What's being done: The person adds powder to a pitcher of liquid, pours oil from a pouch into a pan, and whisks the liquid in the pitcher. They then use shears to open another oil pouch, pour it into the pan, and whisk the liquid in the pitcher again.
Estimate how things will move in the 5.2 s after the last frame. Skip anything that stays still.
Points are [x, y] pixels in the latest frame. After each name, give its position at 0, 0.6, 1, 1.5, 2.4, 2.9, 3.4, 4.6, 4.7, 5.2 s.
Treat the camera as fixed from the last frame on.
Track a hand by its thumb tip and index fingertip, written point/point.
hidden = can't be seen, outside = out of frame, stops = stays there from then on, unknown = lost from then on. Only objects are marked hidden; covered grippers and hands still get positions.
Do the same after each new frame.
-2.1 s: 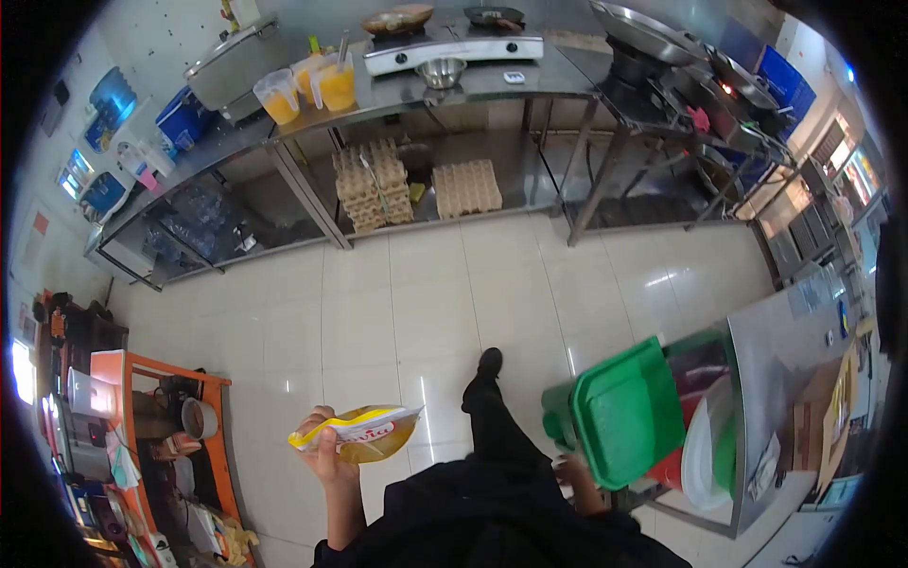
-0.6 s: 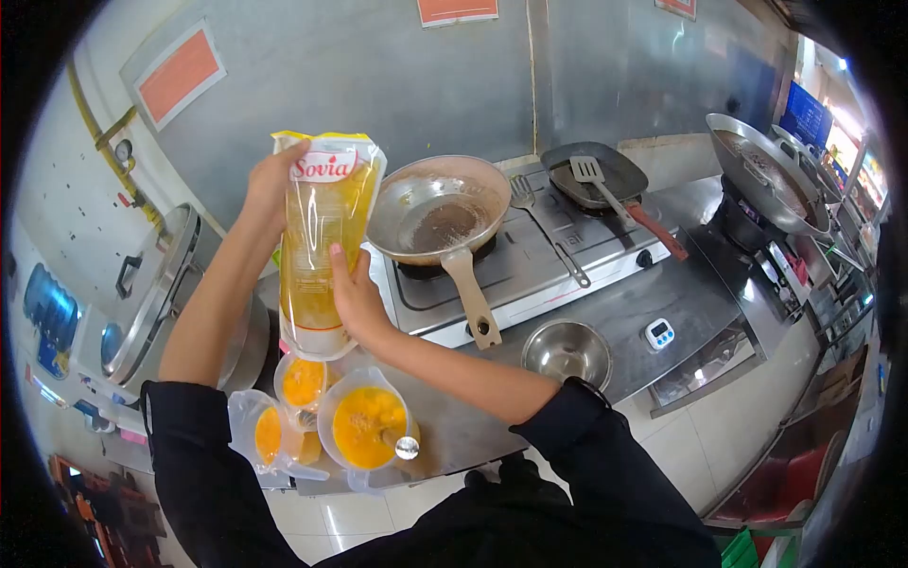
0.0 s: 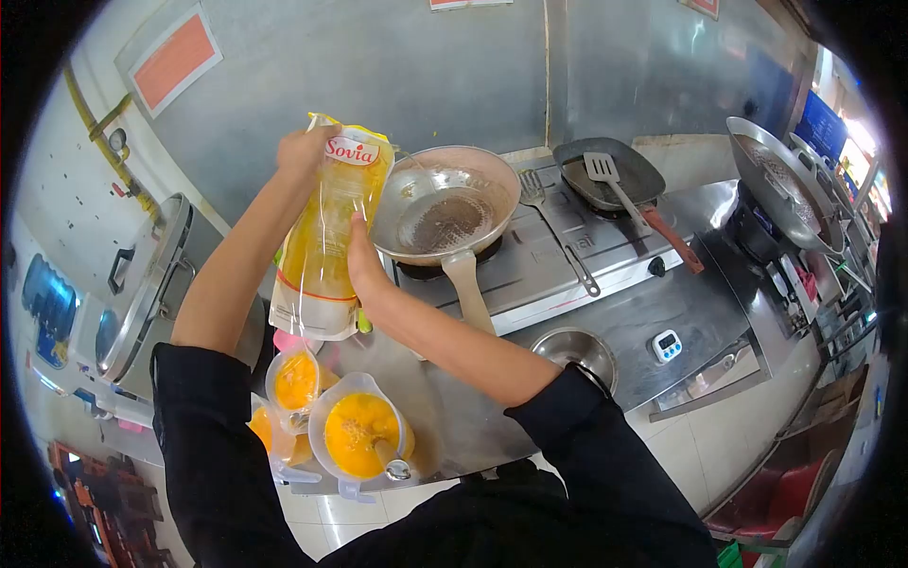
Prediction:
yellow Sovia oil pouch: [329, 231] [328, 238] [315, 250] [310, 262] [295, 185] [257, 185] [307, 197] [308, 236] stops
left hand: [338, 128]/[333, 137] [336, 130]/[333, 141] [324, 142]/[319, 150] [316, 150]/[312, 158] [235, 87]/[241, 95] [212, 122]/[215, 128] [280, 163]/[283, 166] [252, 204]/[251, 176] [218, 220]/[217, 187] outside/[282, 557]
right hand: [356, 223]/[343, 229] [354, 229]/[330, 237] [336, 248]/[313, 257] [334, 256]/[307, 265] [333, 194]/[342, 197] [698, 327]/[654, 283] [628, 408]/[610, 378] [475, 359]/[487, 362] [474, 345]/[489, 345] [489, 332]/[493, 325]

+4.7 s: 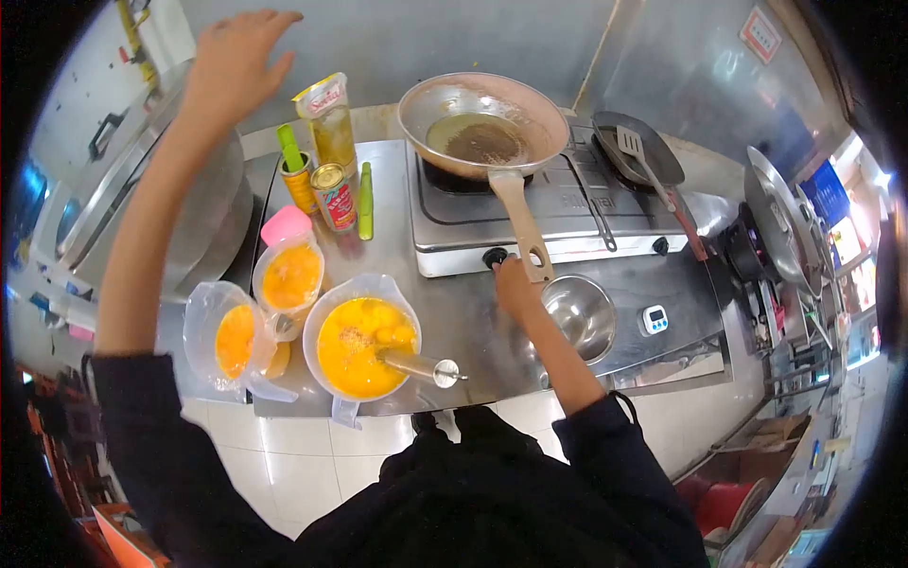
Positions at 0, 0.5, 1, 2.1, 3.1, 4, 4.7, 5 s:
clear plastic pitcher of eggs: [363, 341] [363, 341] [363, 341] [363, 341] [404, 354] [413, 351] [431, 352] [435, 353]
metal balloon whisk: [413, 365] [413, 365] [413, 365] [401, 363] [371, 358] [390, 390] [432, 360] [448, 351]
left hand: [278, 53]/[296, 16] [280, 519]/[271, 503] [348, 482]/[336, 467] [371, 403]/[314, 372] [404, 412]/[347, 381] [406, 424]/[354, 381] [415, 429]/[368, 381] [419, 431]/[373, 380]
right hand: [492, 269]/[506, 273] [502, 262]/[508, 255] [498, 266]/[500, 263] [397, 342]/[416, 366] [442, 314]/[443, 328] [425, 381]/[455, 377] [460, 368]/[497, 367] [485, 344]/[489, 353]

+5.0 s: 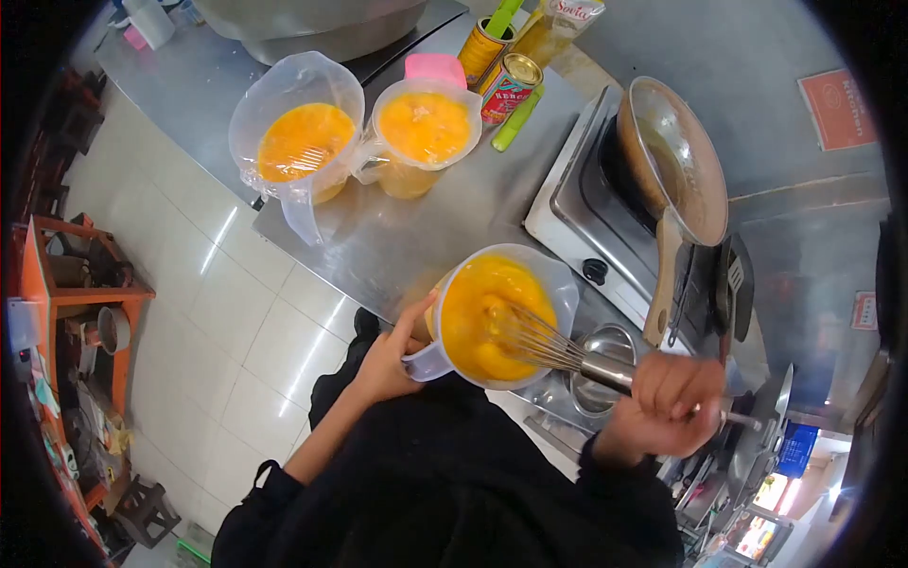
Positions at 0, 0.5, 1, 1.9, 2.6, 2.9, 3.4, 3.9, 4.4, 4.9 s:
metal balloon whisk: [603, 371] [587, 377] [575, 376] [526, 369] [592, 380] [589, 373] [523, 370] [600, 380] [519, 351] [606, 378]
right hand: [655, 400]/[636, 403] [639, 427]/[623, 422] [626, 410]/[619, 414] [592, 419]/[582, 417] [655, 440]/[643, 448] [637, 400]/[632, 413] [607, 405]/[606, 412] [639, 429]/[625, 431] [569, 417]/[570, 412] [660, 396]/[645, 410]

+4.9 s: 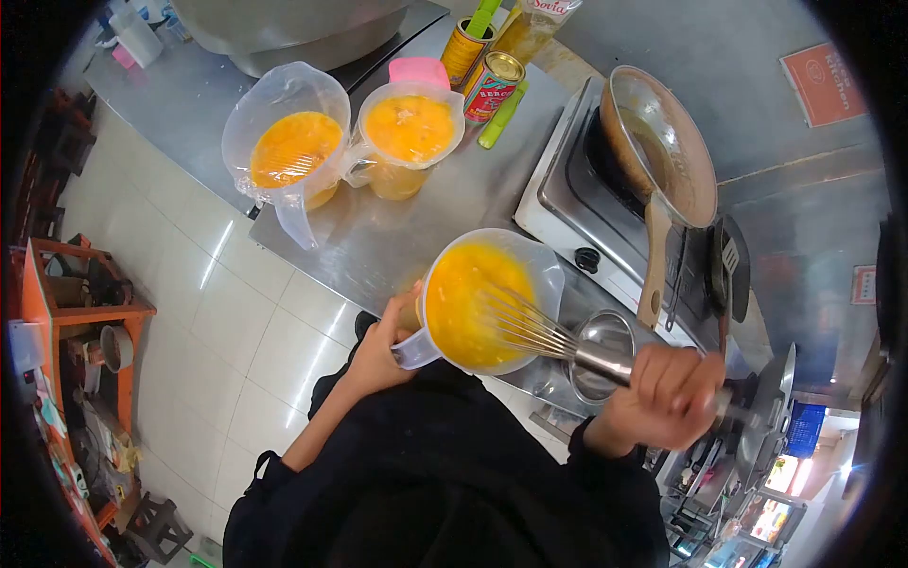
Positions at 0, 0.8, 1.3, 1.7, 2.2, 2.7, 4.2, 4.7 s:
metal balloon whisk: [599, 359] [519, 335] [600, 365] [565, 361] [564, 352] [526, 356] [572, 360] [498, 359]
right hand: [652, 371]/[639, 387] [593, 342]/[586, 360] [686, 387]/[662, 400] [638, 406]/[624, 407] [581, 369]/[588, 388] [593, 386]/[593, 398] [650, 401]/[629, 412] [555, 407]/[563, 410]

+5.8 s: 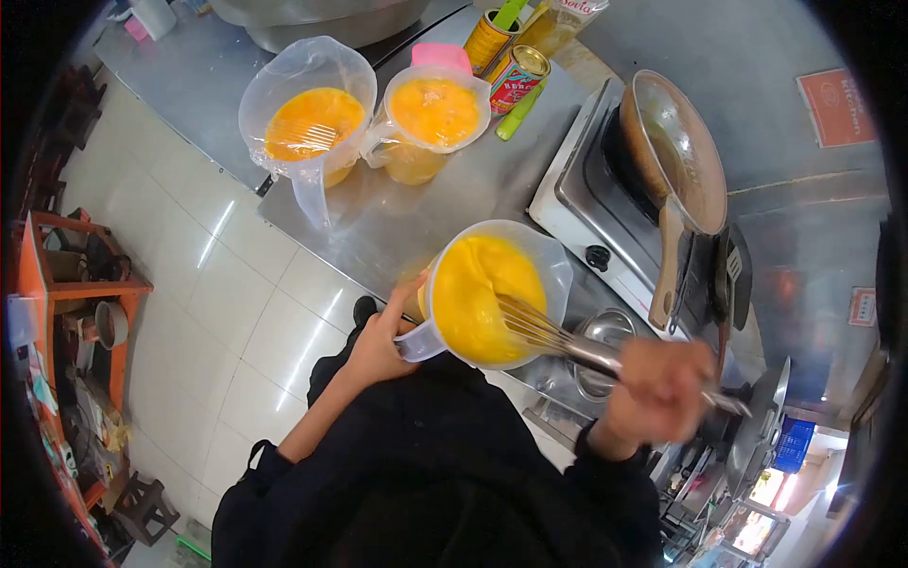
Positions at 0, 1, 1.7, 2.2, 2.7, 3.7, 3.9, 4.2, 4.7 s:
metal balloon whisk: [596, 356] [565, 353] [553, 351] [539, 350] [561, 347] [545, 346] [532, 350] [543, 344] [546, 340]
left hand: [421, 351]/[417, 273] [424, 367]/[424, 286] [422, 369]/[428, 287] [421, 365]/[427, 281] [422, 367]/[430, 282] [426, 365]/[429, 283] [427, 365]/[433, 288] stops
right hand: [659, 390]/[653, 400] [696, 431]/[692, 408] [597, 375]/[597, 381] [614, 389]/[608, 389] [635, 379]/[624, 382] [623, 395]/[617, 402] [649, 420]/[638, 417] [718, 382]/[692, 396] [603, 374]/[604, 379]

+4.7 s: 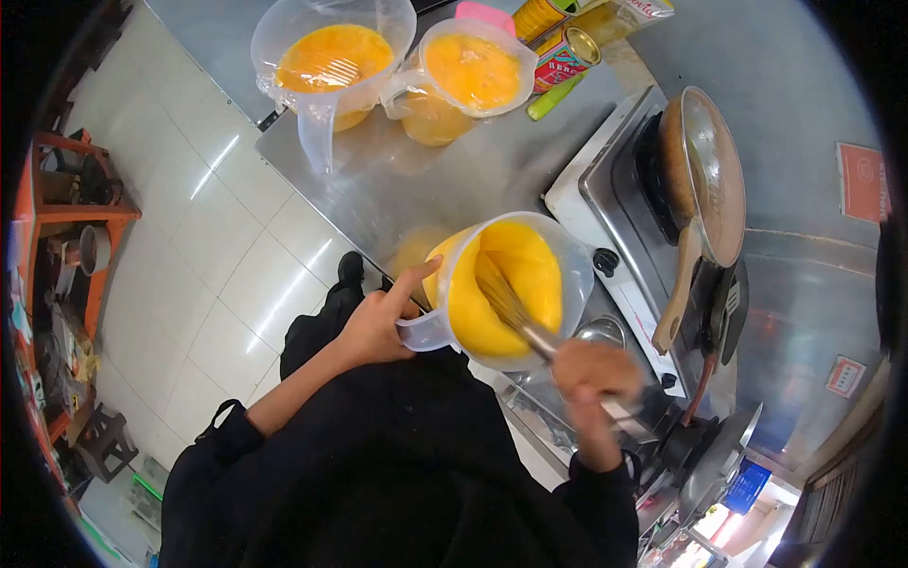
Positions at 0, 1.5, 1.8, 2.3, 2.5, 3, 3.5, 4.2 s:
metal balloon whisk: [546, 342] [589, 371] [588, 359] [629, 376] [578, 360] [548, 333] [550, 350] [593, 369]
right hand: [600, 391]/[598, 396] [645, 448]/[639, 447] [668, 427]/[664, 420] [704, 392]/[680, 401] [636, 400]/[625, 402] [618, 390]/[618, 401] [640, 421]/[627, 424] [683, 423]/[657, 440]

